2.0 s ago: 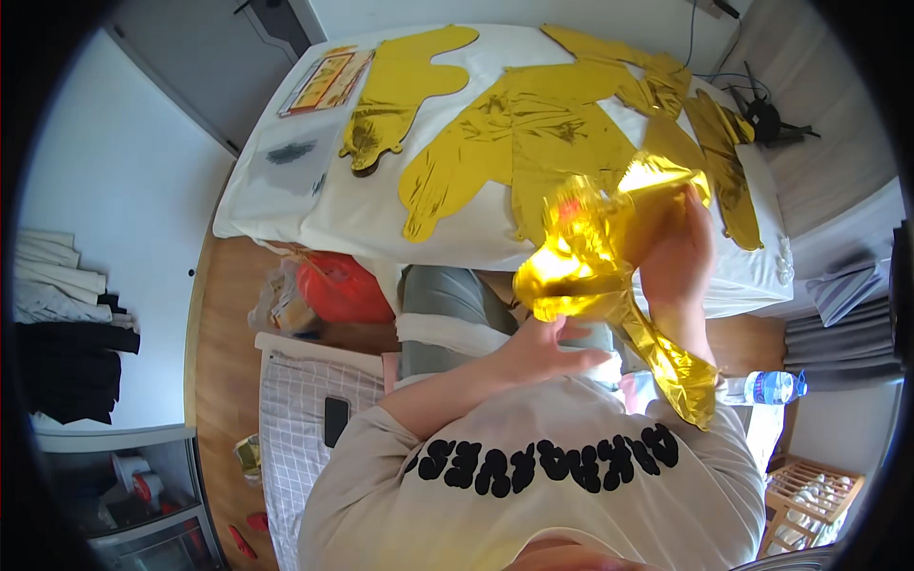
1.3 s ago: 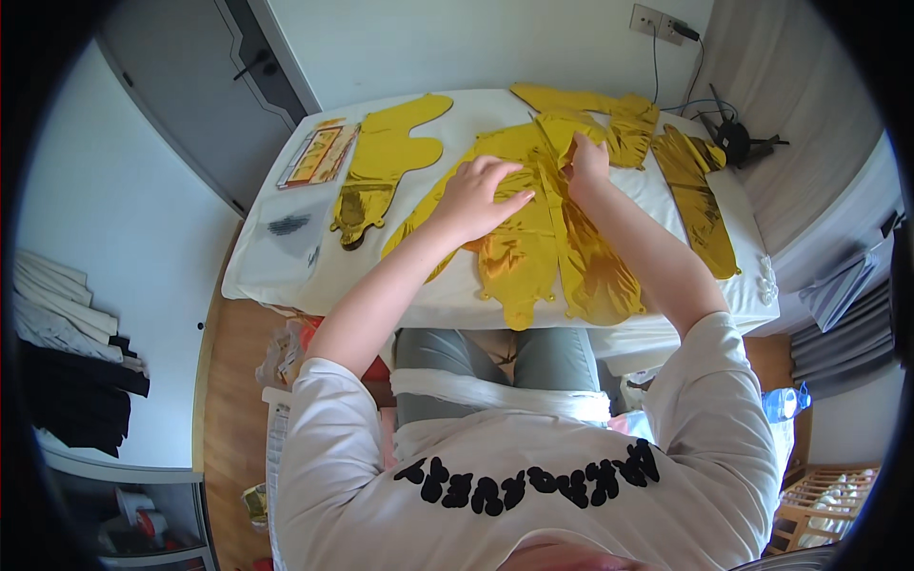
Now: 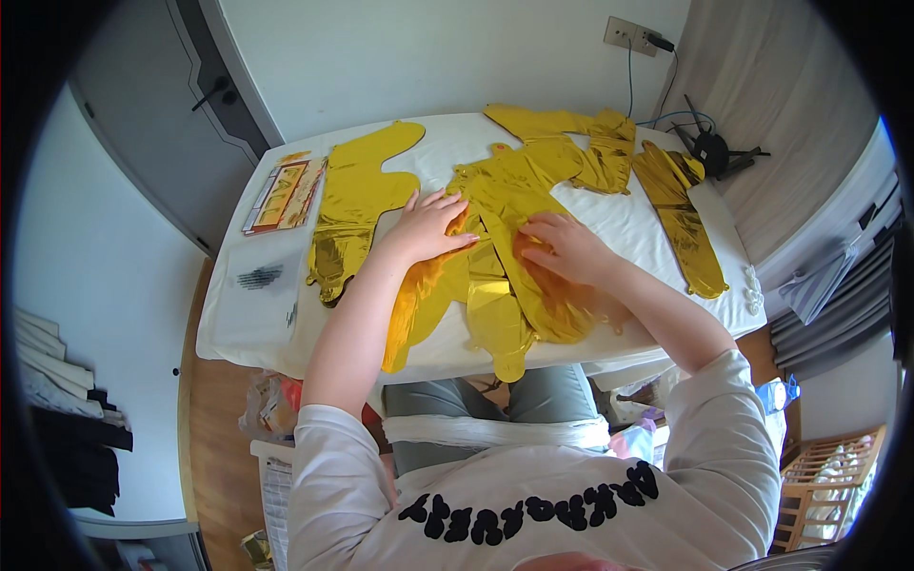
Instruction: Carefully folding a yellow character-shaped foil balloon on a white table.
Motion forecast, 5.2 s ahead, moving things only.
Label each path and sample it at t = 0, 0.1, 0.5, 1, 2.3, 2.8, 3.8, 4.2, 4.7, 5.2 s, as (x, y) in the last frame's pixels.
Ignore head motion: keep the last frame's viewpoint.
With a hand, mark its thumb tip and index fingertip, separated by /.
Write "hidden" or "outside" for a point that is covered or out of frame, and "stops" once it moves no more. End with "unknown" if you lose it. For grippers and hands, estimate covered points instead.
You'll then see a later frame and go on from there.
narrow gold foil balloon with tabs: (528, 246) (516, 243) (511, 242) (512, 245) (512, 254) stops
left hand: (475, 240)/(461, 201) (476, 241)/(462, 202) (476, 228)/(458, 194) (474, 240)/(464, 199) (493, 239)/(479, 194) (476, 238)/(458, 194) (485, 229)/(470, 193) unknown
right hand: (530, 254)/(525, 228) (522, 245)/(520, 220) (516, 276)/(507, 240) (549, 246)/(542, 227) (559, 245)/(554, 230) (556, 250)/(552, 230) (557, 251)/(551, 230) (556, 251)/(551, 229) (552, 164)/(559, 154) (540, 157)/(562, 165)

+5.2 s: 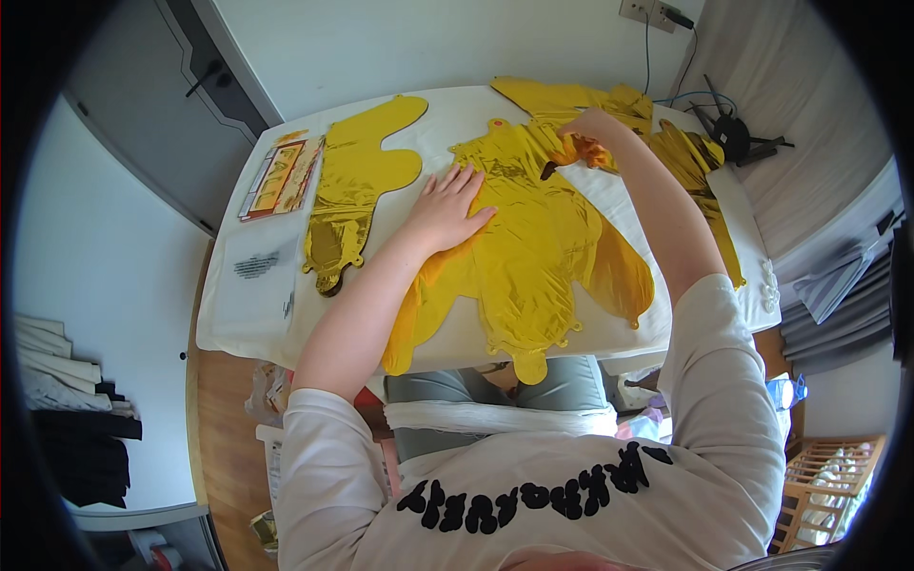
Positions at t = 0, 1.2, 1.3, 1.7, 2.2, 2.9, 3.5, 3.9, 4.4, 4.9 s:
large gold foil character balloon: (500, 228) (509, 226) (502, 228) (510, 224) (511, 224) (515, 223) (509, 222) (511, 226) (520, 228) (513, 230)
right hand: (556, 132)/(579, 141) (490, 115)/(503, 110) (495, 114)/(501, 112) (523, 134)/(518, 127) (509, 140)/(511, 133) (502, 151)/(512, 132) (500, 146)/(506, 114) (551, 122)/(551, 114) (609, 235)/(615, 232) (570, 200)/(546, 215)

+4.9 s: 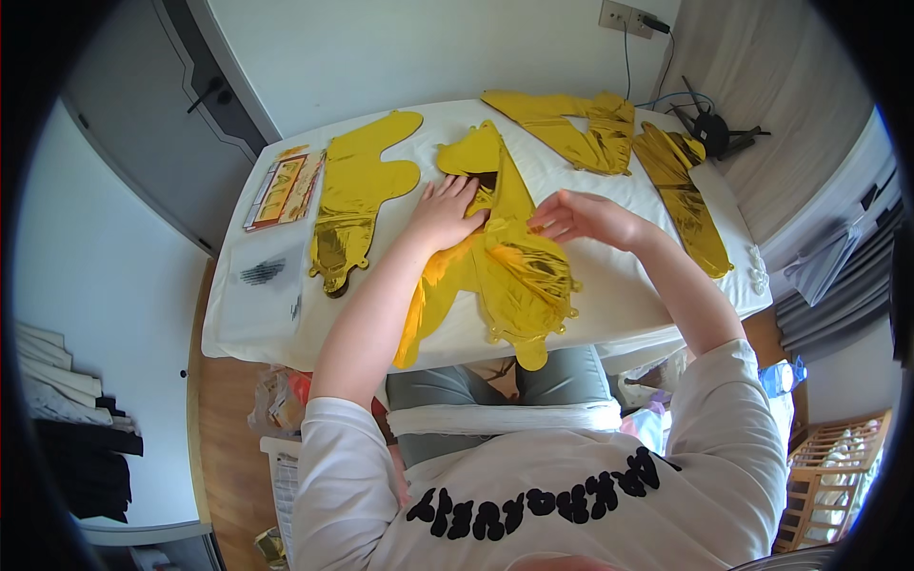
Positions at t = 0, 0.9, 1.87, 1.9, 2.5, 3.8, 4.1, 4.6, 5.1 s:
right hand: (554, 198)/(533, 215) (527, 250)/(507, 212) (538, 252)/(529, 239) (538, 252)/(529, 238) (513, 221)/(508, 202) (499, 245)/(503, 197) (497, 245)/(502, 197) (495, 255)/(502, 196) (493, 256)/(501, 196)

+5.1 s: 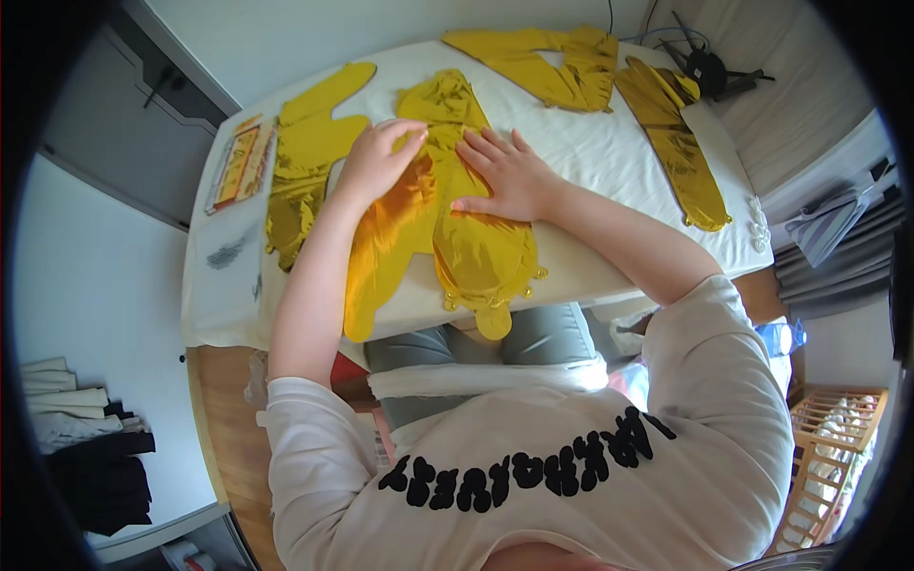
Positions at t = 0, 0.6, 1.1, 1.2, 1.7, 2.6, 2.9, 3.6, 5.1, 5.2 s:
left hand: (425, 140)/(422, 118) (446, 155)/(441, 122) (450, 154)/(442, 122) (451, 154)/(443, 122) (446, 154)/(441, 121) (404, 111)/(411, 97) (426, 96)/(437, 76) (455, 104)/(468, 91) (476, 94)/(456, 61) (461, 82)/(443, 53)
right hand: (456, 208)/(464, 141) (449, 201)/(458, 139) (465, 143)/(461, 124) (463, 145)/(461, 126) (449, 156)/(458, 127) (436, 168)/(456, 123) (438, 168)/(457, 125) unknown

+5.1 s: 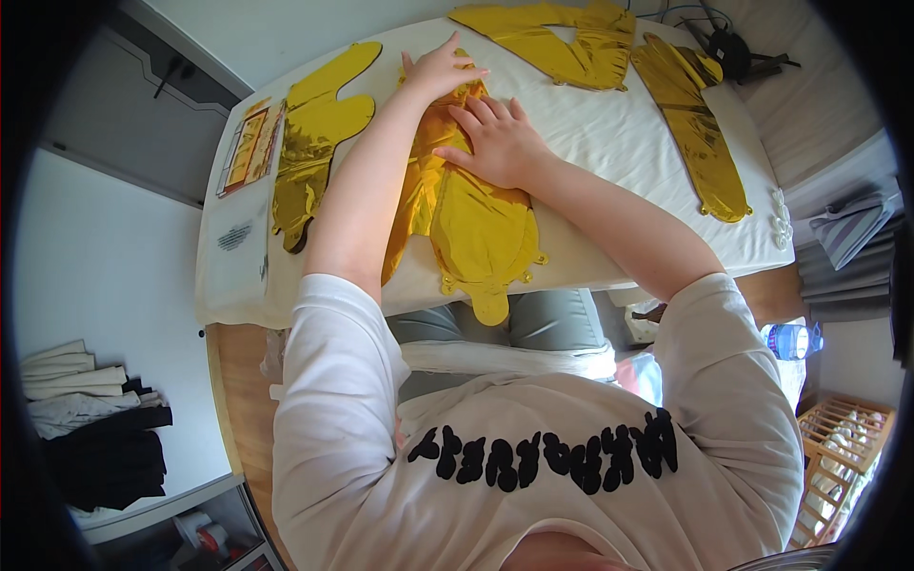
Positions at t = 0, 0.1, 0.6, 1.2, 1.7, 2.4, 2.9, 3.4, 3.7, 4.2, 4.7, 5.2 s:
large gold foil character balloon: (454, 168) (443, 169) (442, 162) (441, 164) (441, 163) (446, 156) (438, 163) (433, 179) (434, 179) (437, 175) stops
left hand: (483, 71)/(462, 38) (466, 60)/(447, 30) (413, 164)/(413, 134) (425, 183)/(420, 148) (424, 176)/(418, 145) (514, 232)/(519, 203) (509, 241)/(528, 214) (435, 256)/(433, 241) (475, 243)/(467, 208) (479, 236)/(469, 187) (482, 259)/(460, 182) (487, 275)/(460, 179)

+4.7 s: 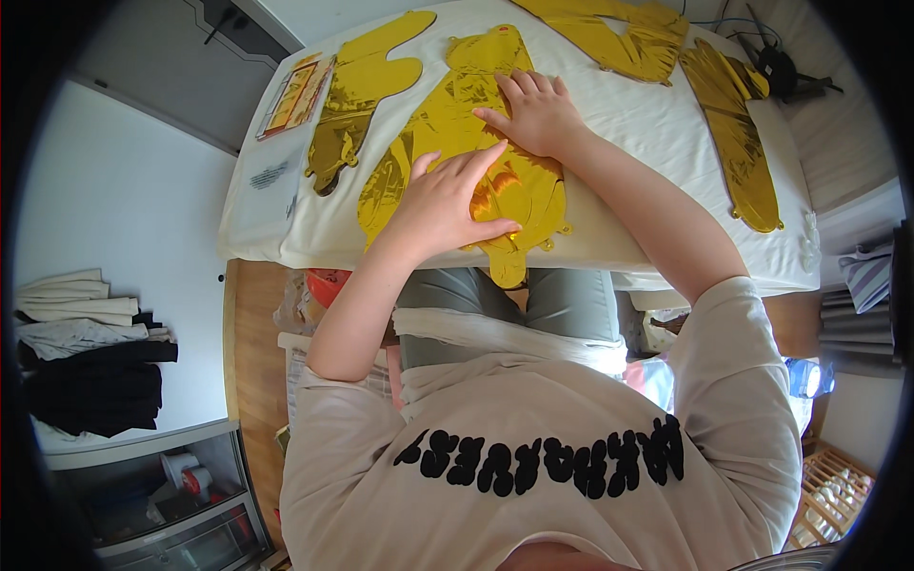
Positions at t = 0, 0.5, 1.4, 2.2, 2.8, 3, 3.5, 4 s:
large gold foil character balloon: (476, 138) (477, 137) (475, 142) (484, 146) (501, 149) (507, 150) stops
left hand: (509, 226)/(498, 146) (511, 242)/(499, 143) (377, 212)/(346, 199) (445, 116)/(406, 67) (474, 124)/(471, 101) (476, 142)/(469, 117) (486, 157)/(487, 115) (490, 164)/(492, 111)
right hand: (478, 114)/(503, 73) (478, 116)/(502, 71) (482, 117)/(503, 74) (485, 115)/(501, 74) (500, 116)/(499, 75) (492, 112)/(505, 74) (485, 112)/(500, 74) (505, 97)/(505, 70)

